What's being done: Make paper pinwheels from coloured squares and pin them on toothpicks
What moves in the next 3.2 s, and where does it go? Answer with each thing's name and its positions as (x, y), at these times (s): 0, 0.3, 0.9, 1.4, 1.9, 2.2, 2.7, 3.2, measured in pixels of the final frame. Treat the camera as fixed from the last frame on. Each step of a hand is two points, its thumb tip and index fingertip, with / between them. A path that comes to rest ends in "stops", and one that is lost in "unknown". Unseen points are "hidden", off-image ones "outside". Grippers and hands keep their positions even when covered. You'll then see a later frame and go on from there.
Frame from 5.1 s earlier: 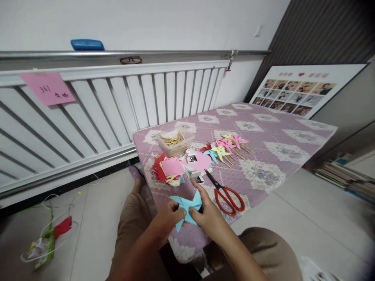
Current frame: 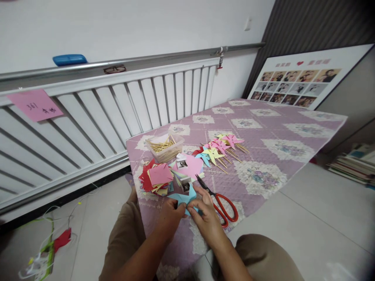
light blue paper pinwheel: (186, 200) (186, 200) (187, 200) (189, 206) (191, 209) (192, 213) stops
left hand: (187, 204)/(189, 206) (187, 205)/(188, 210) (186, 205)/(189, 209) (186, 209)/(188, 212) (184, 212)/(185, 216) stops
right hand: (190, 205)/(188, 210) (190, 206)/(189, 211) (190, 206)/(190, 211) (190, 208)/(195, 201) (188, 211)/(184, 206) (189, 212)/(185, 209) (190, 215)/(185, 210) (188, 214)/(186, 213)

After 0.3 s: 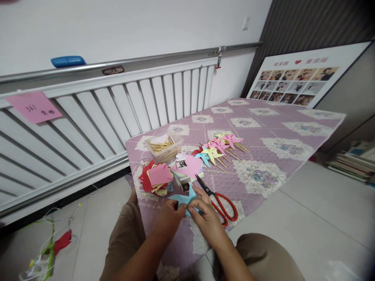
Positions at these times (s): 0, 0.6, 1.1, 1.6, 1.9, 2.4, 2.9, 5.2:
light blue paper pinwheel: (186, 200) (187, 200) (189, 206) (190, 209) (191, 213) (191, 213) (191, 214) (170, 195)
left hand: (186, 205)/(188, 210) (185, 205)/(188, 209) (185, 209)/(188, 212) (184, 212)/(185, 216) (183, 213)/(183, 216) (183, 213)/(184, 215) (183, 215)/(185, 215) (163, 189)/(163, 190)
right hand: (190, 206)/(188, 211) (189, 206)/(189, 211) (189, 208)/(194, 201) (187, 211)/(184, 206) (188, 212)/(185, 209) (189, 215)/(185, 210) (188, 214)/(186, 213) (180, 169)/(184, 175)

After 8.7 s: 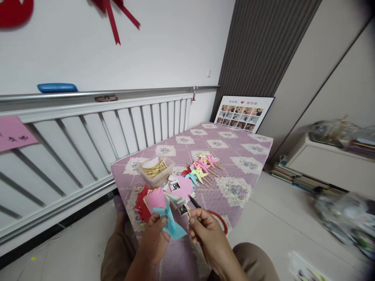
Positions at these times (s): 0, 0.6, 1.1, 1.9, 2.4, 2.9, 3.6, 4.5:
light blue paper pinwheel: hidden (170, 230) (171, 232) (170, 233) (169, 234) (170, 236) stops
wooden toothpick: (189, 212) (176, 220) (172, 220) (171, 220) (170, 222) (170, 222) (169, 223) (168, 224)
right hand: (187, 216)/(187, 216) (179, 226)/(182, 234) (176, 227)/(178, 236) (175, 228)/(176, 236) (174, 229)/(175, 236) (172, 227)/(174, 235) (171, 229)/(174, 237) (170, 230)/(173, 238)

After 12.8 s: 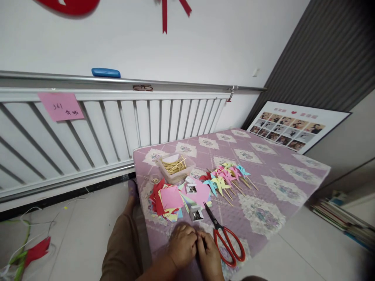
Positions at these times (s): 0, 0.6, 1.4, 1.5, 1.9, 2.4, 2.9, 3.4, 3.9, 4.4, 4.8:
pink paper square: (171, 197) (174, 197) (174, 197) (174, 196) (174, 197) (172, 194) (169, 190) (160, 179) (192, 240) (193, 252) (193, 249)
left hand: (195, 243)/(198, 243) (167, 204)/(170, 201) (168, 208)/(170, 203) (168, 208)/(169, 203) (168, 206)/(170, 203) (167, 202)/(167, 207) (161, 189)/(162, 194) (154, 185)/(156, 185) (183, 253)/(191, 255) (176, 253)/(184, 241) (185, 240)/(186, 235)
right hand: (199, 235)/(195, 232) (195, 235)/(191, 235) (194, 235)/(190, 234) (194, 235)/(190, 234) (194, 235)/(190, 235) (195, 235)/(190, 234) (195, 234)/(191, 235) (194, 234)/(191, 234) (201, 232)/(193, 231) (198, 243)/(195, 243) (199, 242)/(196, 240)

